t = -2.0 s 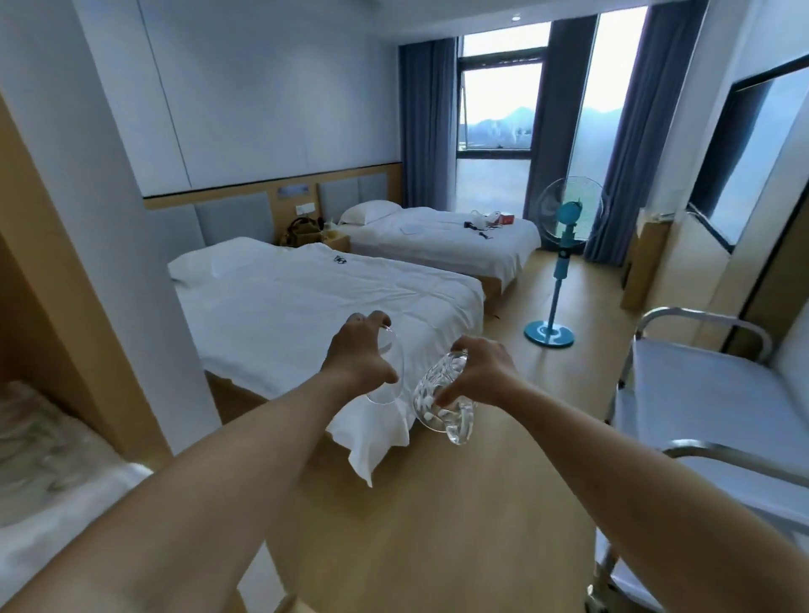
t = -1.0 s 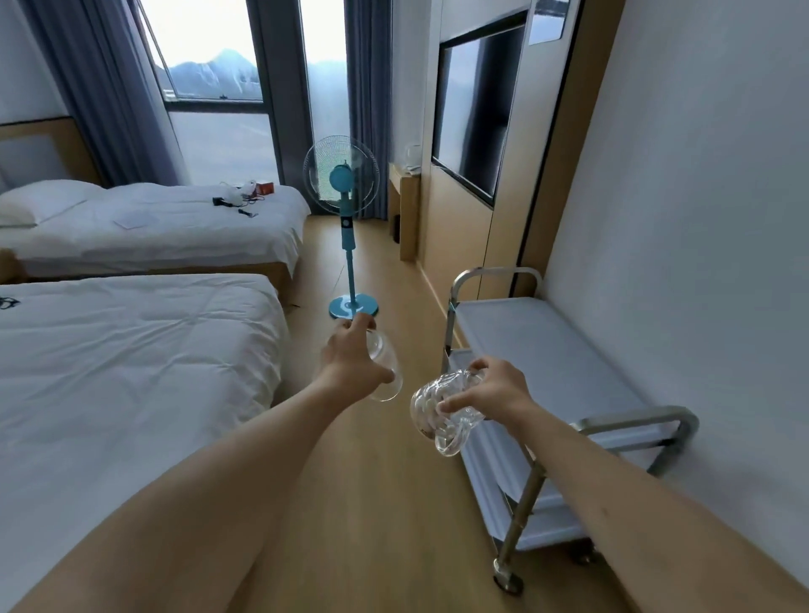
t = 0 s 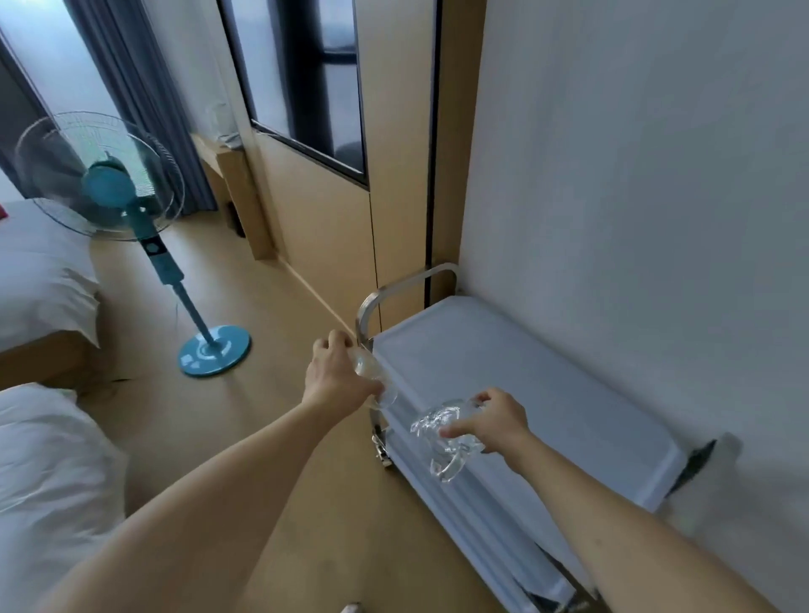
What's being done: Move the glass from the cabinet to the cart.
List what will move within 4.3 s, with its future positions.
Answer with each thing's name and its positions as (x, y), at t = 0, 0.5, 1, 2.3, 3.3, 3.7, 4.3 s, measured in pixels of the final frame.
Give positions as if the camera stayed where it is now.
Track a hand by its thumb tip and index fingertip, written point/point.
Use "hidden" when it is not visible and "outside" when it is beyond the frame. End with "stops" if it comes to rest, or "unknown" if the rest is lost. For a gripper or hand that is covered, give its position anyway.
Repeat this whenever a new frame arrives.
clear glass tumbler: (373, 378) (380, 315) (398, 289) (432, 296) (431, 305) (431, 307) (427, 300)
patterned glass mug with handle: (445, 434) (446, 369) (453, 340) (478, 317) (466, 301) stops
left hand: (384, 387)/(351, 345) (393, 318)/(364, 298) (406, 294)/(379, 295) (435, 298)/(431, 310) (433, 321)/(429, 304) (434, 322)/(429, 305) (426, 321)/(423, 301)
right hand: (439, 433)/(470, 404) (437, 353)/(458, 367) (451, 323)/(453, 334) (464, 314)/(472, 314) (453, 308)/(473, 291) (454, 311)/(471, 292) (467, 319)/(485, 302)

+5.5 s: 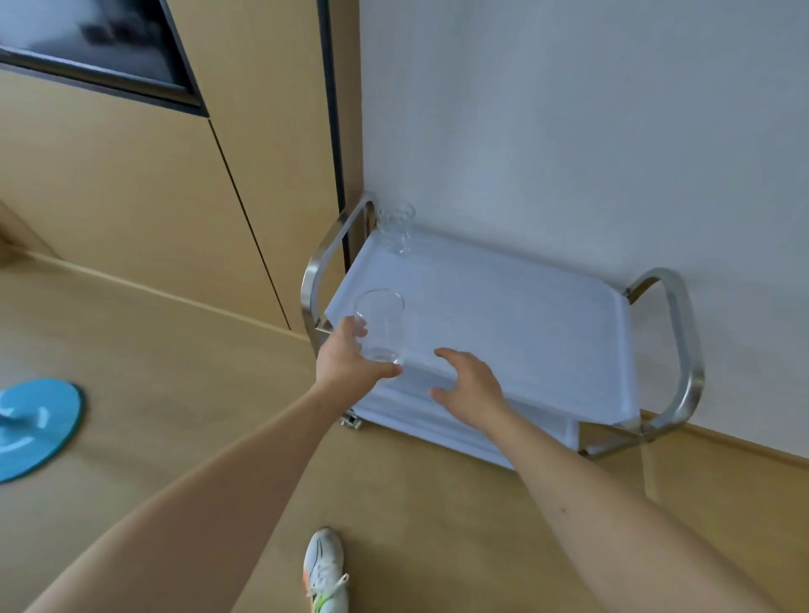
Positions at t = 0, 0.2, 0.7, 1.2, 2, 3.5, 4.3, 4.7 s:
clear glass tumbler: (380, 326) (390, 362) (389, 409) (376, 388) (380, 341) (391, 300) hidden hidden
left hand: (400, 366)/(368, 327) (412, 399)/(377, 365) (406, 438)/(380, 413) (391, 409)/(368, 386) (393, 355)/(373, 339) (398, 322)/(375, 300) (389, 381)/(377, 353) (389, 394)/(374, 358)
right hand: (432, 388)/(439, 349) (441, 425)/(445, 386) (415, 440)/(423, 409) (404, 409)/(412, 388) (401, 358)/(406, 346) (398, 351)/(404, 346) (400, 399)/(414, 380) (414, 421)/(429, 397)

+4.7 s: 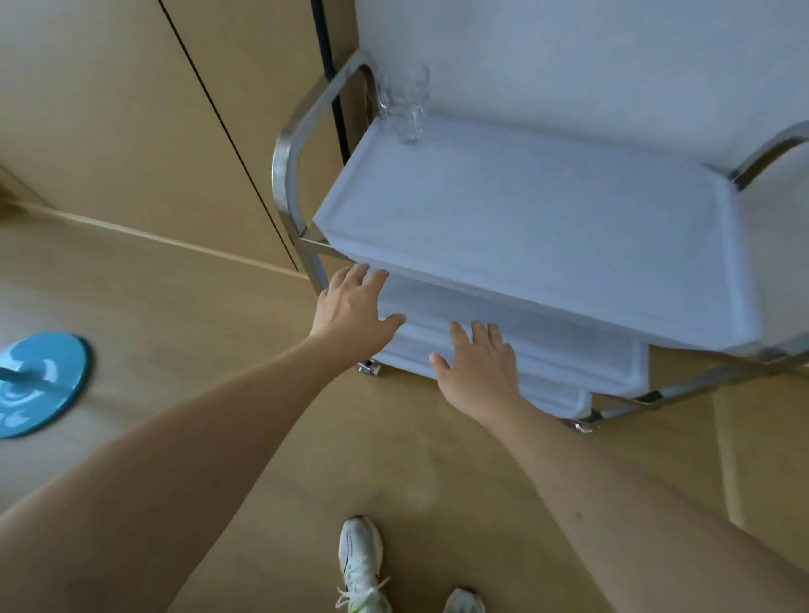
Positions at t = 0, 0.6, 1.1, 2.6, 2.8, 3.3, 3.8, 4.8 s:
left hand: (401, 313)/(379, 268) (654, 231)/(587, 132) outside unknown
right hand: (437, 349)/(456, 318) (676, 281)/(707, 206) outside unknown

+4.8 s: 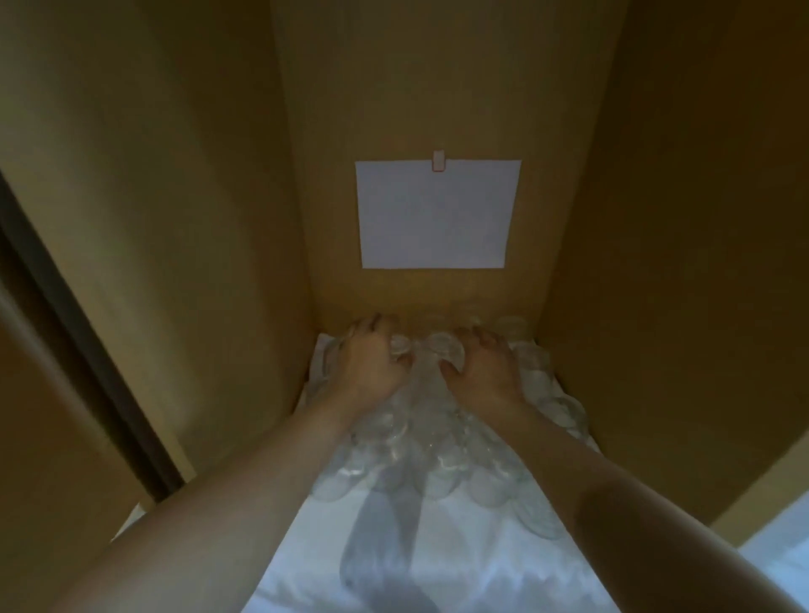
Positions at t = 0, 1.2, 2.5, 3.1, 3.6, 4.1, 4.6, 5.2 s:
patterned glass mug with handle: hidden hidden (434, 255) (457, 250) (606, 344) outside hidden hidden
clear glass tumbler: hidden hidden (502, 270) (538, 310) (775, 445) outside hidden hidden
left hand: (410, 351)/(395, 317) (430, 345)/(448, 325) (437, 282)/(408, 241) (474, 274)/(417, 255) (664, 426)/(577, 326) unknown
right hand: (441, 358)/(459, 329) (465, 346)/(462, 330) (483, 274)/(524, 252) (522, 296)/(534, 313) (717, 451)/(735, 443) outside unknown

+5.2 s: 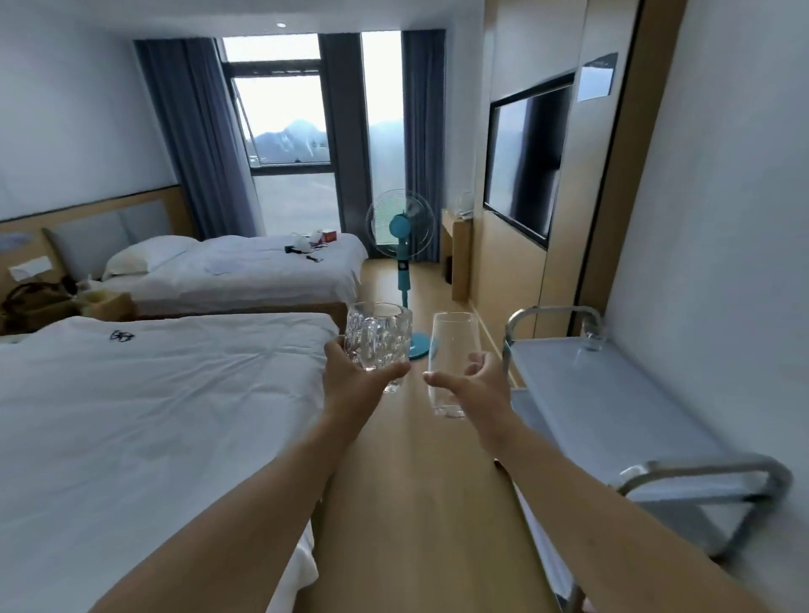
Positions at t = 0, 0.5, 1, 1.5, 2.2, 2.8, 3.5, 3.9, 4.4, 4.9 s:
patterned glass mug with handle: (378, 339) (456, 311) (472, 304) (504, 305) (575, 338) (601, 358) (605, 371) (588, 374) (592, 365) (612, 361)
clear glass tumbler: (454, 364) (504, 326) (507, 318) (525, 327) (600, 351) (614, 370) (615, 365) (612, 373) (613, 364) (620, 363)
left hand: (409, 364)/(356, 337) (478, 320)/(443, 304) (484, 304)/(463, 299) (505, 301)/(493, 296) (580, 333)/(570, 325) (602, 351)/(596, 339) (599, 370)/(597, 342) (566, 369)/(582, 345) (576, 350)/(609, 345) (595, 349)/(629, 342)
right hand: (424, 372)/(468, 352) (485, 329)/(513, 323) (491, 316)/(518, 318) (510, 321)/(535, 329) (585, 344)/(602, 355) (598, 361)/(622, 374) (601, 355)/(621, 372) (597, 363)/(618, 377) (599, 354)/(621, 368) (605, 353)/(628, 369)

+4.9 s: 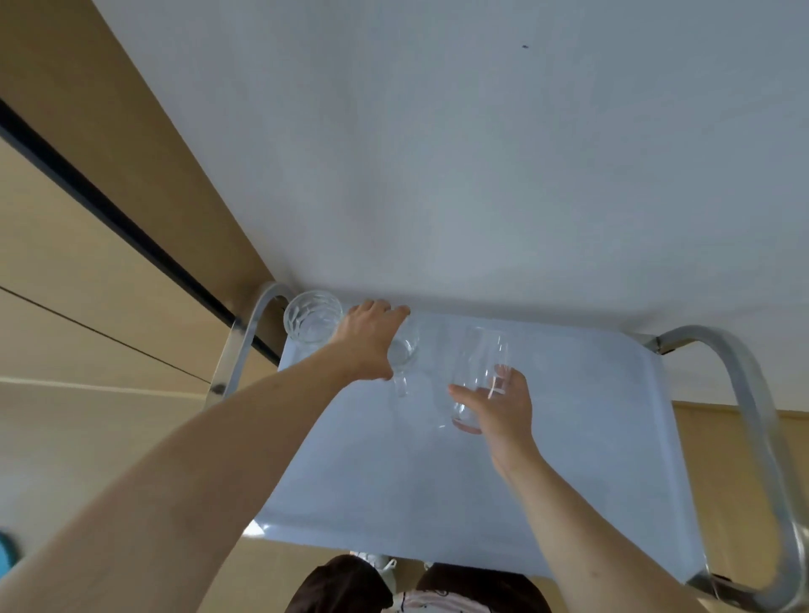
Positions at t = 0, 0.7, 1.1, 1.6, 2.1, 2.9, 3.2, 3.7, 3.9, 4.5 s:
patterned glass mug with handle: (396, 341) (381, 324) stops
clear glass tumbler: (480, 379) (462, 381) (456, 403) (466, 579) outside outside (398, 562) (404, 492) (397, 479) (392, 407)
left hand: (390, 375)/(403, 307) (373, 357)/(383, 282) (368, 380)/(347, 320) (375, 592)/(314, 530) outside outside/(327, 583) (366, 546)/(346, 515) (378, 485)/(361, 461) (372, 475)/(358, 455) (373, 445)/(364, 429)
right hand: (448, 389)/(486, 368) (425, 393)/(468, 371) (413, 427)/(464, 380) outside/(466, 530) outside outside/(392, 593) (377, 589)/(401, 540) (384, 515)/(409, 474) (377, 504)/(403, 461) (372, 427)/(400, 393)

